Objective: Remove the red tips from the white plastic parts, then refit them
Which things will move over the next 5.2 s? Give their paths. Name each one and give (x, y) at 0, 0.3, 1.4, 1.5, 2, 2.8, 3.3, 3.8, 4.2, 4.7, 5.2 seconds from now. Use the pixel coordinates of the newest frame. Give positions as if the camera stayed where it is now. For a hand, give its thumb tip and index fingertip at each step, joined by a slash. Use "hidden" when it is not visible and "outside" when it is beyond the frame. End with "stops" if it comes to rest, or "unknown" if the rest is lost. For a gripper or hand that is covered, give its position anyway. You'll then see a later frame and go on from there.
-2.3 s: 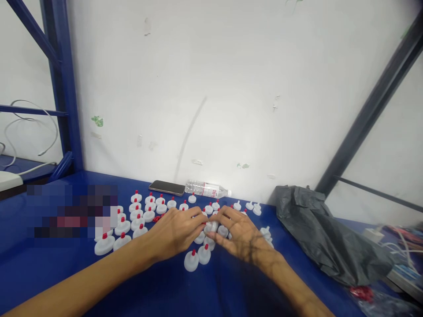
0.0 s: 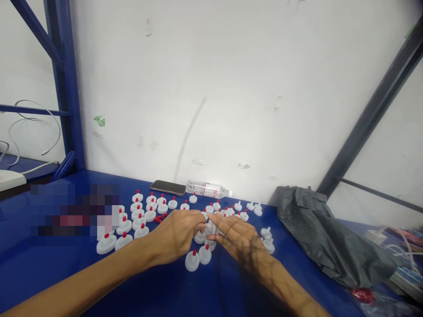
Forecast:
white plastic nozzle cap: (210, 228) (210, 228) (251, 201) (251, 201) (242, 227) stops
white plastic nozzle cap: (258, 211) (258, 211) hidden hidden hidden (258, 211) (257, 211) (216, 214) (212, 224) (213, 225) (212, 220)
small red tip: hidden hidden (242, 198) (243, 198) (240, 219) stops
left hand: (203, 224)/(200, 235) (204, 225)/(199, 237) (166, 213)/(163, 218) (165, 214)/(163, 219) (161, 215)/(164, 221) (171, 217)/(176, 222) (176, 219)/(180, 224) (203, 225)/(207, 225) (201, 225)/(209, 225) (205, 226)/(208, 228) (204, 226)/(210, 225)
right hand: (212, 238)/(207, 214) (212, 236)/(210, 216) (245, 199)/(245, 198) (245, 199)/(245, 199) (242, 215)/(249, 220) (257, 211)/(257, 208) (258, 213)/(256, 207) (217, 221)/(211, 201) (212, 230)/(203, 207) (212, 230)/(202, 206) (210, 233)/(206, 206)

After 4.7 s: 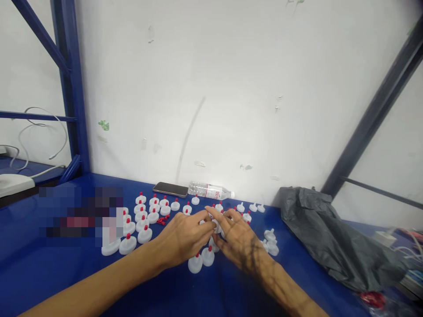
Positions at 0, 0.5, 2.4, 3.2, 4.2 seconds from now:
white plastic nozzle cap: (216, 226) (215, 221) (262, 218) stops
white plastic nozzle cap: (261, 209) (261, 209) hidden (253, 199) (219, 220)
small red tip: hidden (208, 216) hidden hidden (265, 213)
left hand: (207, 228)/(211, 229) (207, 227)/(213, 227) (175, 210)/(175, 216) (195, 213)/(195, 214) (205, 219)/(210, 219)
right hand: (215, 231)/(205, 207) (213, 235)/(209, 207) (258, 201)/(254, 205) (250, 199)/(245, 194) (218, 228)/(214, 212)

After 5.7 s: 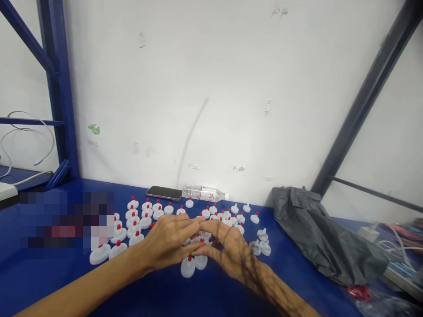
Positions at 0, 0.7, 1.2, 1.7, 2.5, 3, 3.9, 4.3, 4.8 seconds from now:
white plastic nozzle cap: (206, 238) (251, 203) (248, 226) stops
white plastic nozzle cap: (247, 208) (247, 208) (247, 208) (235, 214) (211, 228) (204, 227) (206, 229) (215, 219) (226, 224)
small red tip: hidden (242, 199) (249, 219) hidden hidden hidden (248, 221) stops
small red tip: hidden hidden hidden hidden hidden hidden (200, 220) (209, 212) (221, 222)
left hand: (204, 242)/(198, 233) (170, 215)/(167, 220) (166, 223)/(166, 225) (170, 219)/(174, 222) (188, 211)/(191, 217) (202, 220)/(202, 223) (201, 220)/(192, 238) (184, 207)/(180, 216) (151, 228)/(156, 228)
right hand: (196, 252)/(192, 232) (242, 198)/(243, 201) (246, 211)/(251, 217) (242, 205)/(240, 212) (207, 235)/(201, 231) (206, 237)/(198, 232) (208, 235)/(200, 225) (213, 227)/(204, 208) (219, 227)/(221, 226)

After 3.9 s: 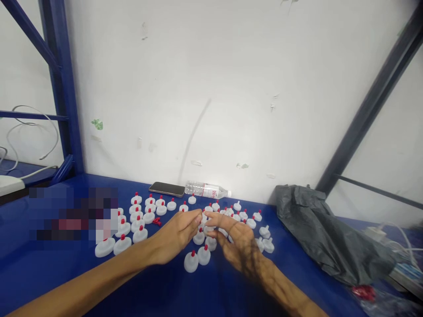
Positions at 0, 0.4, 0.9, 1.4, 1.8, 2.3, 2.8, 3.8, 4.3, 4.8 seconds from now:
white plastic nozzle cap: (210, 225) (218, 216) (229, 220) (224, 252) stops
white plastic nozzle cap: (237, 206) (237, 206) hidden hidden hidden (237, 205) (210, 218) (211, 222) (211, 223) (234, 202)
small red tip: (202, 216) (211, 208) (224, 219) (228, 243) stops
small red tip: hidden hidden hidden hidden hidden hidden hidden (203, 222) (203, 223) (229, 195)
left hand: (204, 215)/(195, 233) (187, 203)/(183, 212) (154, 223)/(159, 223) (161, 217)/(164, 220) (178, 210)/(177, 214) (182, 209)/(184, 210) (194, 213)/(196, 213) (197, 218)/(194, 226) (199, 218)/(193, 232) (172, 208)/(171, 213)
right hand: (211, 231)/(203, 221) (216, 223)/(207, 204) (222, 223)/(224, 222) (231, 207)/(230, 212) (235, 204)/(232, 206) (236, 202)/(235, 208) (212, 227)/(200, 222) (213, 228)/(213, 226) (213, 228)/(206, 220) (235, 207)/(225, 204)

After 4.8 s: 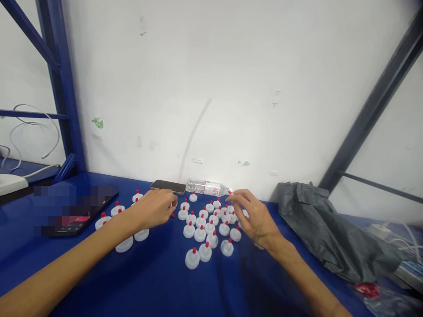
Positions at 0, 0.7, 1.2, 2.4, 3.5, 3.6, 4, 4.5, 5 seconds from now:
white plastic nozzle cap: (236, 199) (243, 218) (238, 225) (235, 230) stops
white plastic nozzle cap: hidden hidden hidden (266, 229) (213, 225) (213, 225) (215, 218) (211, 230) (213, 222)
small red tip: (231, 193) (237, 214) (239, 220) (237, 223) stops
left hand: (173, 206)/(172, 210) (172, 212)/(171, 217) (174, 213)/(173, 218) (177, 211)/(180, 213) (202, 223)/(208, 225) (202, 222)/(208, 223) (205, 220)/(204, 222) (206, 223)/(198, 236) (206, 217)/(199, 230)
right hand: (236, 204)/(226, 202) (240, 220)/(235, 214) (241, 226)/(239, 225) (261, 220)/(270, 226) (211, 231)/(206, 207) (211, 231)/(207, 208) (214, 228)/(210, 209) (212, 238)/(210, 225) (215, 226)/(207, 211)

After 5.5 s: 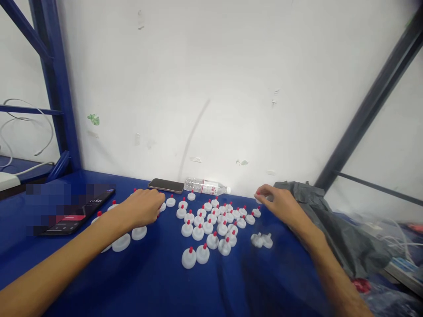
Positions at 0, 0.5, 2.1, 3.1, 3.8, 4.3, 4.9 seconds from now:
white plastic nozzle cap: (260, 198) (256, 227) hidden hidden hidden hidden hidden
white plastic nozzle cap: (267, 241) (267, 241) (215, 219) (214, 220) (210, 226) (225, 206) (244, 224)
small red tip: (255, 195) (258, 218) hidden hidden hidden hidden hidden
small red tip: hidden hidden hidden (206, 219) (204, 224) (218, 204) (245, 214)
right hand: (258, 195)/(257, 197) (260, 218)/(257, 220) (213, 227)/(212, 213) (210, 229)/(209, 213) (208, 236)/(203, 214) (224, 211)/(217, 204) (242, 216)/(248, 221)

